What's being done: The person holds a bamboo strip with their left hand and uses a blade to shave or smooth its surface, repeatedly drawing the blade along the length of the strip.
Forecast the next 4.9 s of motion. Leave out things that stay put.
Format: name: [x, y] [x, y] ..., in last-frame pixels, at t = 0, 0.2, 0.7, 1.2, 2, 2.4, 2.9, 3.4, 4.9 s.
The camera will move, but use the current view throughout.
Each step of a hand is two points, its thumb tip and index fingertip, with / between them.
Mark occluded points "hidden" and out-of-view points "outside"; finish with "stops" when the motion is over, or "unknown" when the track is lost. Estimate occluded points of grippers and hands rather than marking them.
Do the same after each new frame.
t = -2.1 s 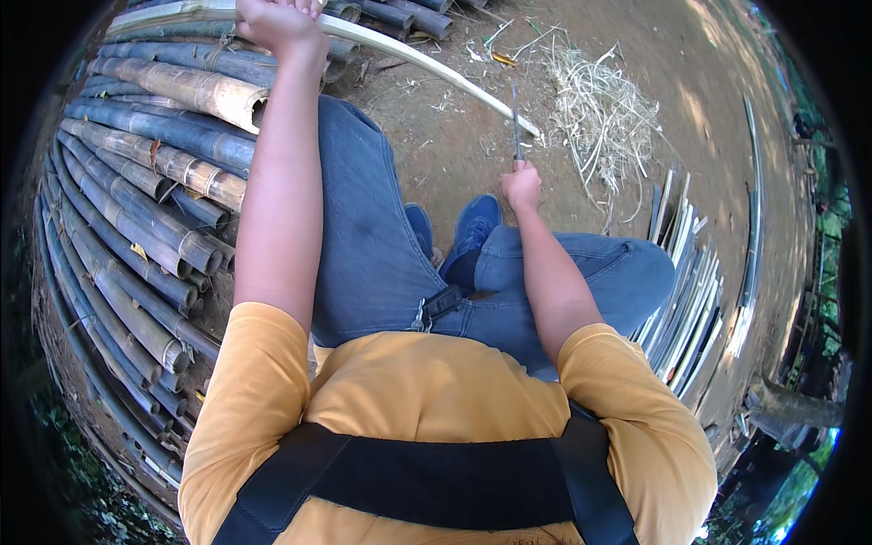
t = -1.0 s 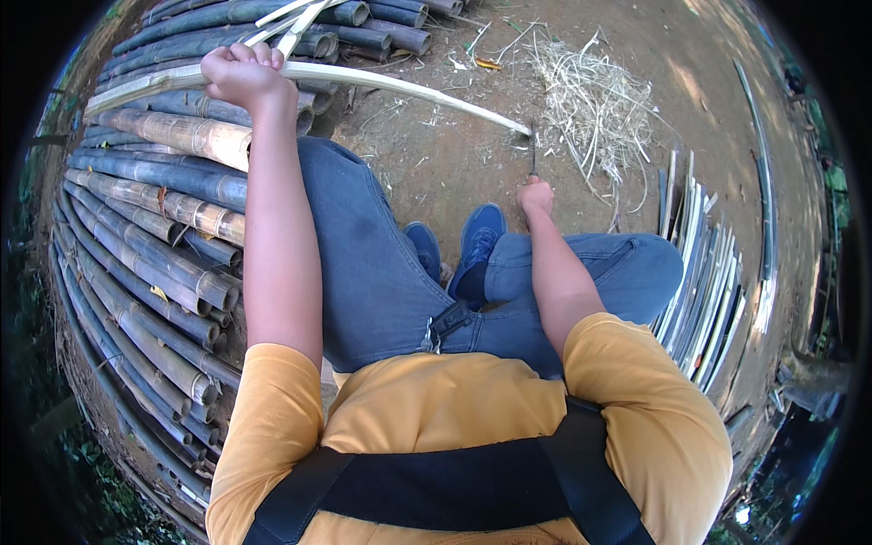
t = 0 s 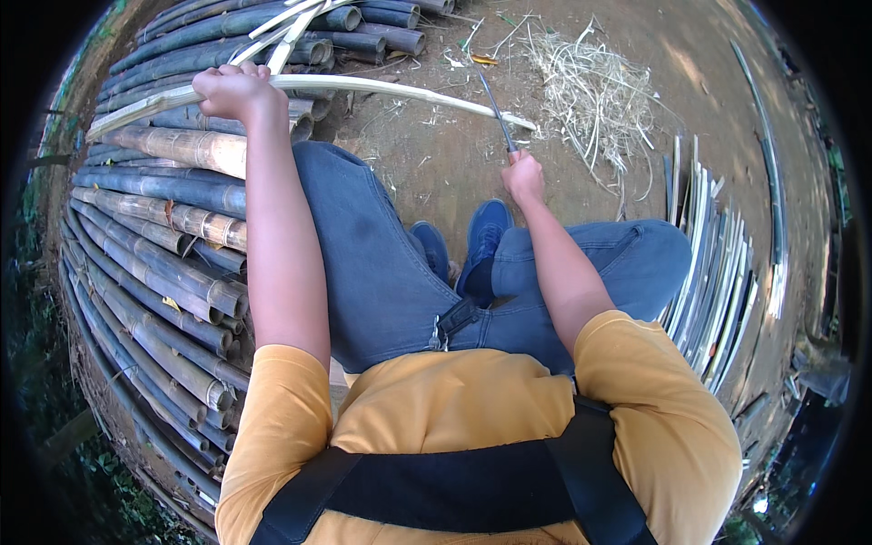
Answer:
long split bamboo strip: [324, 82] [322, 79] [321, 82] [324, 83] [324, 75] [328, 79] [336, 56] [353, 43] [345, 56]
knife with reddish wooden handle: [504, 128] [497, 121] [500, 126] [524, 144] [522, 147] [535, 159] [531, 159] [532, 146] [525, 135]
left hand: [212, 72]/[219, 80] [213, 75]/[220, 83] [211, 73]/[218, 80] [213, 73]/[220, 79] [213, 66]/[219, 73] [217, 65]/[228, 75] [199, 49]/[227, 40] [221, 27]/[219, 31] [206, 47]/[191, 57]
right hand: [509, 154]/[514, 157] [508, 156]/[513, 157] [517, 158]/[522, 163] [530, 169]/[533, 177] [527, 175]/[530, 184] [527, 182]/[527, 189] [506, 170]/[505, 165] [522, 166]/[523, 172] [526, 150]/[526, 156]

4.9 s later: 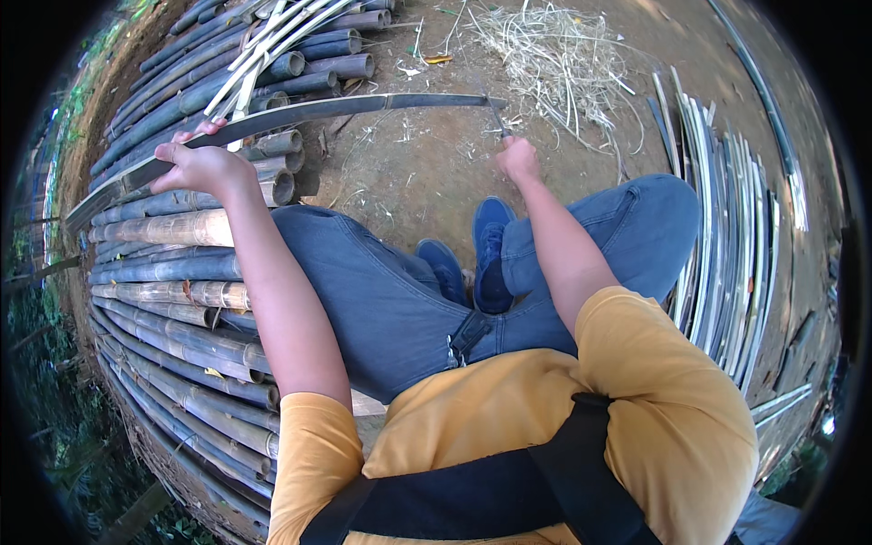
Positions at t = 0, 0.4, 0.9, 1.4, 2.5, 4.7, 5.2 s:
long split bamboo strip: [289, 114] [286, 113] [277, 123] [279, 121] [290, 124] [244, 130] [266, 87]
knife with reddish wooden handle: [500, 123] [517, 129] [513, 126] [508, 115] [514, 122] [524, 75] [531, 75]
left hand: [158, 157]/[151, 166] [161, 145]/[160, 153] [167, 154]/[163, 168] [161, 160]/[163, 164] [162, 166]/[162, 178] [153, 170]/[180, 139] [243, 81]/[223, 79]
right hand: [505, 138]/[509, 143] [516, 145]/[519, 151] [518, 146]/[524, 153] [516, 132]/[520, 136] [520, 140]/[525, 144] [550, 98]/[559, 113] [551, 104]/[560, 112]

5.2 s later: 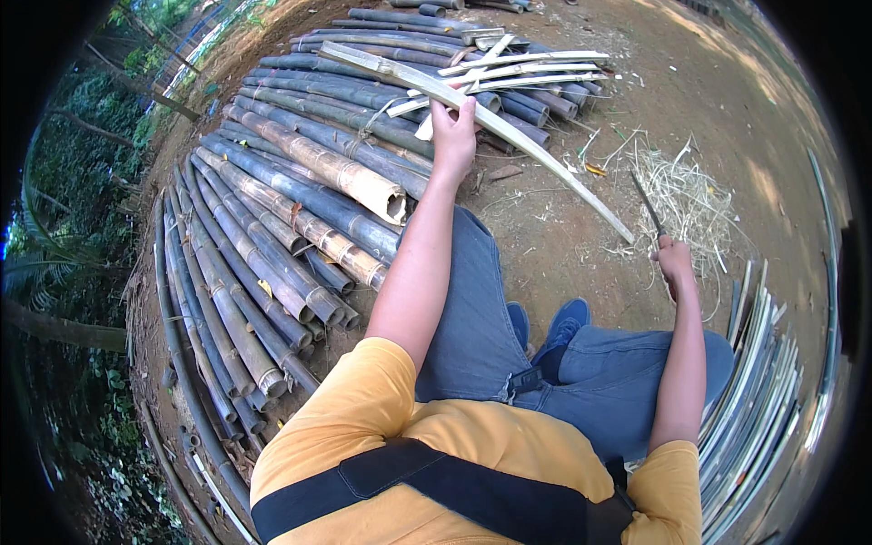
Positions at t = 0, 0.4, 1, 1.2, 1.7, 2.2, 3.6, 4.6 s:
long split bamboo strip: [484, 116] [486, 118] [505, 125] [500, 122] [513, 89] [536, 91] [523, 82] [460, 207]
knife with reddish wooden handle: [654, 218] [636, 203] [633, 210] [647, 204] [656, 207] [646, 208] [666, 205] [585, 224]
left hand: [473, 100]/[457, 86] [461, 98]/[455, 92] [503, 118]/[451, 86] [492, 105]/[456, 94] [491, 31]/[492, 28] [556, 119]/[544, 111] [450, 139]/[444, 122] [453, 214]/[458, 207]
right hand: [658, 247]/[661, 256] [642, 242]/[649, 243] [641, 233]/[640, 247] [653, 229]/[649, 245] [654, 235]/[653, 245] [651, 228]/[647, 242] [656, 237]/[662, 243] [597, 243]/[602, 252]

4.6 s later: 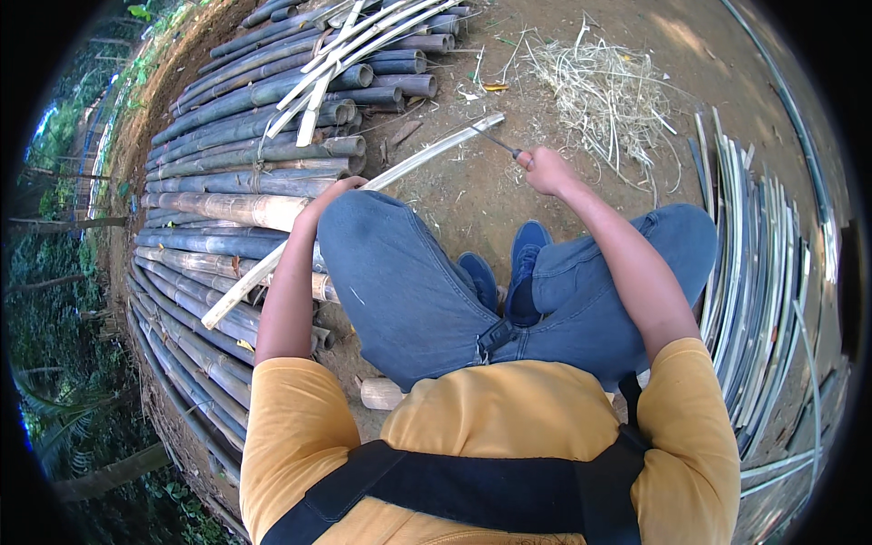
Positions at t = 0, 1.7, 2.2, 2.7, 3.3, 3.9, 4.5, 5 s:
long split bamboo strip: [371, 187] [326, 198] [384, 148] [404, 82] [375, 120] [363, 112] [358, 119] [365, 120]
knife with reddish wooden handle: [503, 146] [435, 154] [450, 131] [490, 85] [482, 132] [547, 184] [515, 136] [484, 139]
left hand: [366, 197]/[369, 187] [314, 223]/[332, 189] [421, 219]/[428, 199] [420, 189]/[381, 163] [281, 114]/[303, 122] [282, 93]/[298, 107] [283, 98]/[297, 119] [283, 102]/[293, 121]
right hand: [522, 160]/[533, 166] [394, 147]/[410, 157] [427, 126]/[441, 127] [483, 62]/[483, 67] [467, 102]/[471, 107] [521, 211]/[528, 211] [537, 163]/[544, 169] [519, 168]/[522, 171]

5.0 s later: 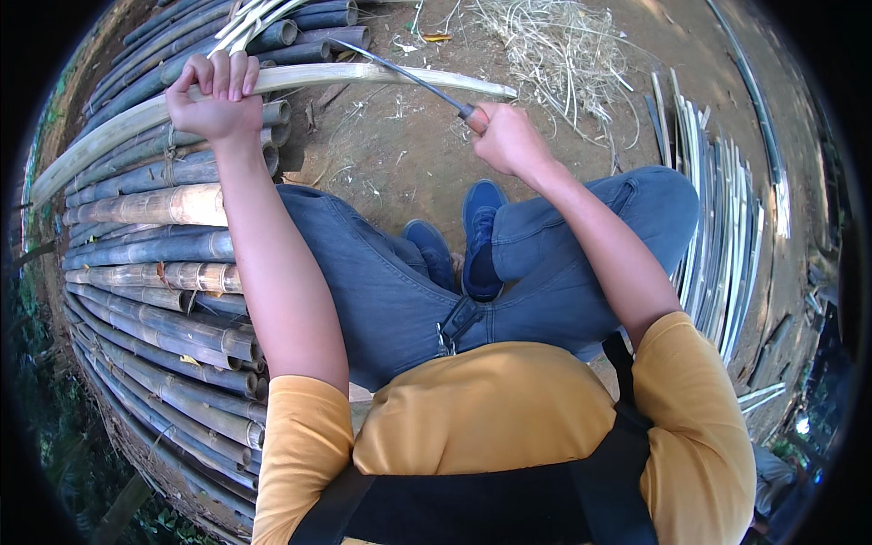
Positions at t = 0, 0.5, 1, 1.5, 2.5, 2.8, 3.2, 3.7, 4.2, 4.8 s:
long split bamboo strip: [293, 76] [290, 77] [296, 70] [300, 75] [282, 78] [292, 76] [290, 78] [289, 78] [297, 74] [272, 67]
knife with reddish wooden handle: [436, 93] [474, 87] [480, 88] [505, 101] [467, 85] [491, 95] [467, 99] [480, 95] [508, 96] [504, 74]
left hand: [186, 69]/[200, 91] [183, 69]/[199, 91] [183, 66]/[197, 88] [189, 65]/[203, 90] [188, 79]/[203, 96] [190, 75]/[204, 92] [189, 79]/[203, 95] [187, 75]/[202, 94] [197, 68]/[211, 86] [157, 73]/[204, 67]
right hand: [479, 124]/[481, 128] [498, 113]/[505, 121] [505, 117]/[513, 123] [522, 123]/[526, 127] [510, 137]/[521, 129] [530, 132]/[537, 131] [511, 137]/[515, 138] [522, 124]/[521, 128] [528, 121]/[534, 126] [524, 113]/[531, 123]

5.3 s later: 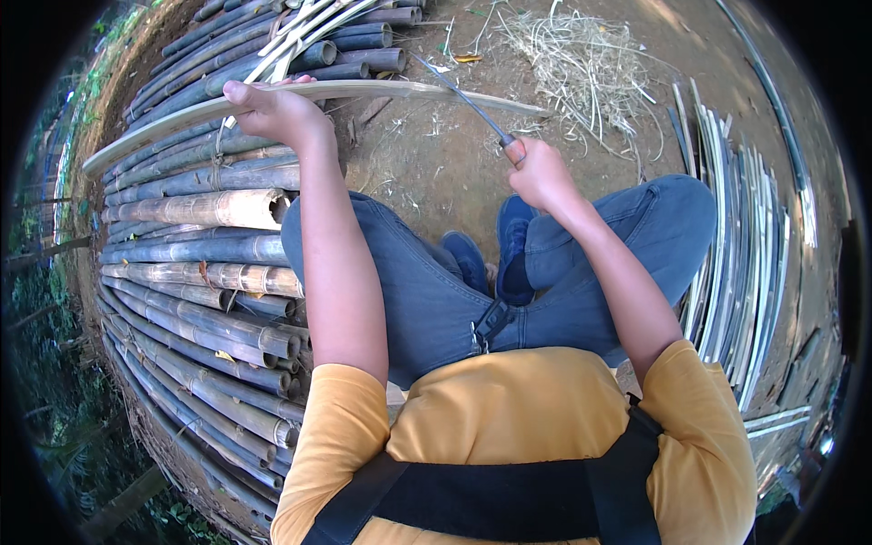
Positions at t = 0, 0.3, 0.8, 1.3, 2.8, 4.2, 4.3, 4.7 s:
knife with reddish wooden handle: [485, 117] [491, 116] [491, 114] [505, 119] [519, 118] [525, 119] [537, 124] [533, 118]
left hand: [219, 94]/[263, 87] [216, 93]/[260, 87] [212, 99]/[259, 93] [216, 91]/[256, 85] [225, 88]/[243, 94] [228, 95]/[253, 97] [232, 92]/[257, 97] [229, 81]/[254, 84]
right hand: [511, 165]/[517, 163] [512, 154]/[517, 159] [530, 150]/[531, 147] [531, 155]/[532, 154] [530, 143]/[535, 150] [540, 147]/[548, 150] [547, 146]/[553, 151] [546, 142]/[553, 151]

